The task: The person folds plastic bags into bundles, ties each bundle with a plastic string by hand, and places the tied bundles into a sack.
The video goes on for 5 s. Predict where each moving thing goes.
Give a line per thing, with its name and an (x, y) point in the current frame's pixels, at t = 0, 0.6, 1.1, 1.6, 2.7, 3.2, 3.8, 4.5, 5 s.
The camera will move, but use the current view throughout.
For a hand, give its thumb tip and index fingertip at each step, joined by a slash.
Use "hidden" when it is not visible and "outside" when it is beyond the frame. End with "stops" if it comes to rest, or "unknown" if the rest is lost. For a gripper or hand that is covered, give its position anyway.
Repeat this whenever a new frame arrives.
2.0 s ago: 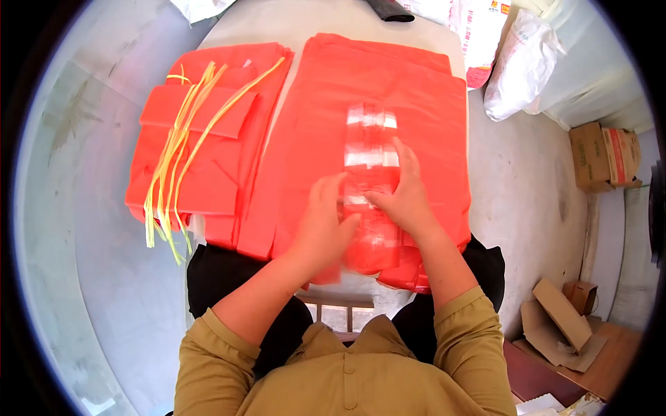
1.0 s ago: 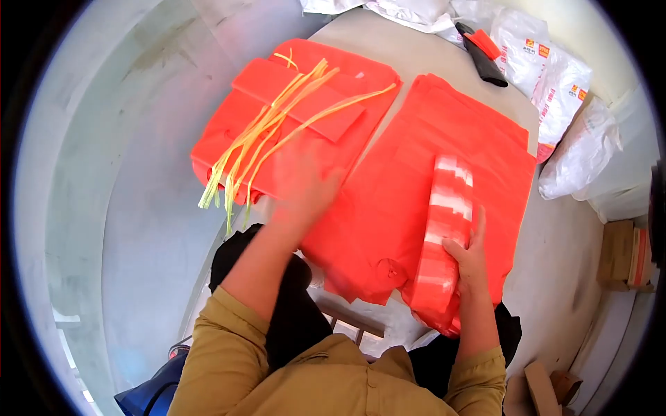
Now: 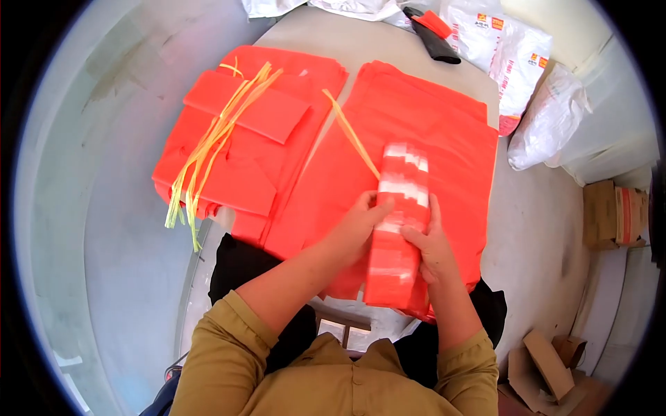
folded bundle of red plastic bags with white stripes: (399, 224) (398, 214) (405, 215) (422, 214) (434, 219) stops
yellow plastic string: (375, 173) (418, 216) (367, 187) (398, 202) (428, 217) (415, 213) (405, 215) stops
left hand: (390, 199)/(390, 195) (389, 216)/(377, 183) (371, 199)/(367, 183) (381, 220)/(384, 197) (394, 214)/(398, 209) (406, 221)/(412, 217) (403, 220)/(402, 214) (375, 196)/(371, 194) (390, 204)/(382, 207)
right hand: (403, 227)/(427, 196) (436, 226)/(436, 219) (424, 232)/(429, 239) (432, 219)/(431, 232) (453, 212)/(453, 204) (420, 215)/(422, 213) (417, 227)/(414, 217) (429, 214)/(427, 208) (428, 211)/(423, 228)

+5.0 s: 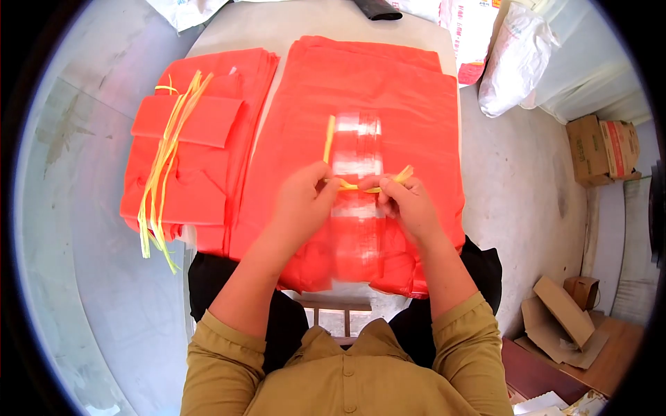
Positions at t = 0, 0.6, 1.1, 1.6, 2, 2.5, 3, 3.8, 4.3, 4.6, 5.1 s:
yellow plastic string: (357, 188) (361, 190) (376, 192) (362, 195) (365, 197) (366, 201) (361, 202) (358, 188) (360, 186) (366, 185) (347, 185)
left hand: (336, 183)/(329, 188) (364, 206)/(365, 201) (361, 201)/(360, 176) (360, 204)/(355, 203) (357, 204)/(352, 203) (354, 202)/(352, 203) (335, 194)/(328, 174) (352, 199)/(351, 185) (358, 210)/(358, 196) (350, 208)/(352, 196) (356, 230)/(333, 182)
right hand: (382, 181)/(380, 201) (360, 199)/(359, 193) (363, 195)/(355, 193) (370, 201)/(363, 187) (369, 202)/(362, 188) (375, 204)/(373, 181) (390, 203)/(391, 179) (374, 198)/(386, 166) (384, 185)/(391, 165) (407, 176)/(420, 155) (349, 213)/(354, 172)

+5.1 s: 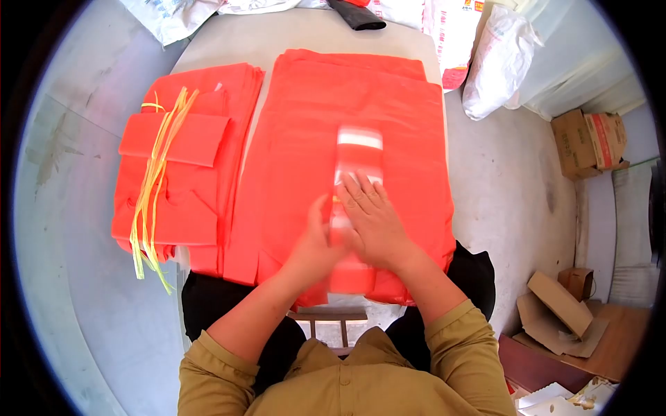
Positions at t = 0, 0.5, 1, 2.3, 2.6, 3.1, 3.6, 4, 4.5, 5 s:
folded bundle of red plastic bags with white stripes: (357, 208) (354, 206) (352, 206) (353, 211) (357, 215) (358, 212) (347, 209) (346, 204) (343, 204) (353, 207)
yellow plastic string: (337, 200) (336, 200) (341, 201) (342, 200) (356, 200) (347, 193) (336, 188) (331, 187) (330, 185) (338, 188)
open white woven sack holding red bundles: hidden hidden hidden hidden (502, 316) (458, 312) (455, 314) (458, 319) (449, 315) (446, 313)
left hand: (348, 244)/(323, 197) (345, 248)/(336, 209) (346, 250)/(349, 228) (345, 245)/(350, 219) (346, 241)/(348, 218) (333, 227)/(336, 211) (324, 220)/(325, 204) (322, 216)/(324, 201) (321, 215)/(324, 199) (325, 220)/(330, 205)
right hand: (340, 228)/(343, 187) (339, 220)/(340, 182) (337, 185)/(334, 159) (356, 223)/(355, 186) (466, 280)/(480, 251) (450, 340)/(458, 336) (466, 324)/(471, 322) (478, 332)/(475, 330) (436, 353)/(434, 356) (420, 353)/(412, 349)

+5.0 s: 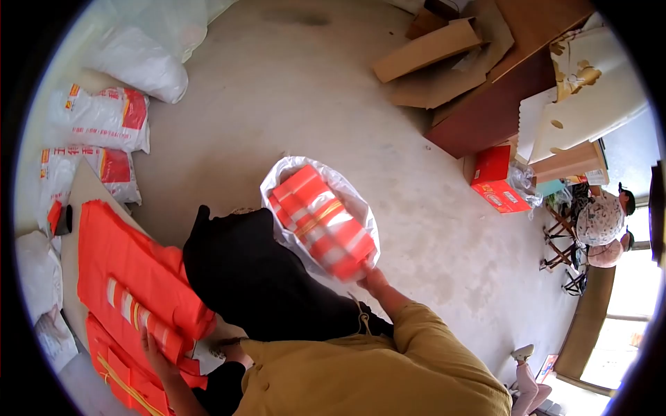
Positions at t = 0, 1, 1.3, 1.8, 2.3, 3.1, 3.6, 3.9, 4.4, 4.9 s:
folded bundle of red plastic bags with white stripes: (142, 317) (135, 317) (129, 302) (300, 234) (338, 214) (334, 214) (342, 210) (342, 210) (336, 211) (356, 197)
yellow plastic string: (136, 314) (126, 304) (129, 280) (298, 220) (340, 213) (340, 209) (340, 206) (340, 206) (336, 209) (356, 195)
open white woven sack holding red bundles: (321, 220) (331, 223) (330, 222) (327, 224) (327, 224) (327, 224) (324, 221) (323, 218) (320, 218) (345, 203)
left hand: (147, 336)/(145, 324) (132, 336)/(128, 323) (119, 319)/(115, 305) (318, 319)/(314, 278) (266, 305)/(273, 282) (263, 304)/(270, 281) (258, 307)/(268, 284) (258, 302)/(267, 278) (257, 300)/(266, 276) (254, 296)/(265, 273)
right hand: (360, 261)/(357, 263) (374, 254)/(368, 261) (383, 252)/(380, 269) (308, 243)/(307, 211) (350, 218)/(347, 194) (322, 227)/(319, 205) (324, 252)/(316, 240) (325, 254)/(320, 251) (365, 199)/(364, 194) (399, 178)/(399, 178)

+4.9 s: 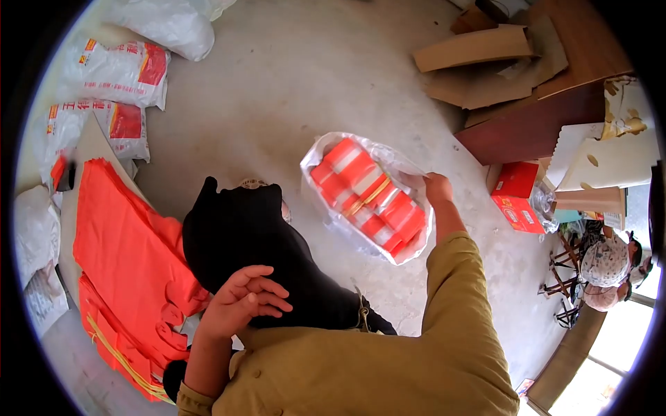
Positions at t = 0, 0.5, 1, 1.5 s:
folded bundle of red plastic bags with white stripes: (378, 190) (403, 185) stops
yellow plastic string: (378, 189) (403, 184) stops
open white woven sack holding red bundles: (366, 199) (389, 192) (386, 199) (378, 204)
right hand: (424, 177)/(424, 177) (444, 194)/(451, 190) (410, 244)/(401, 246) (419, 240)/(412, 247)

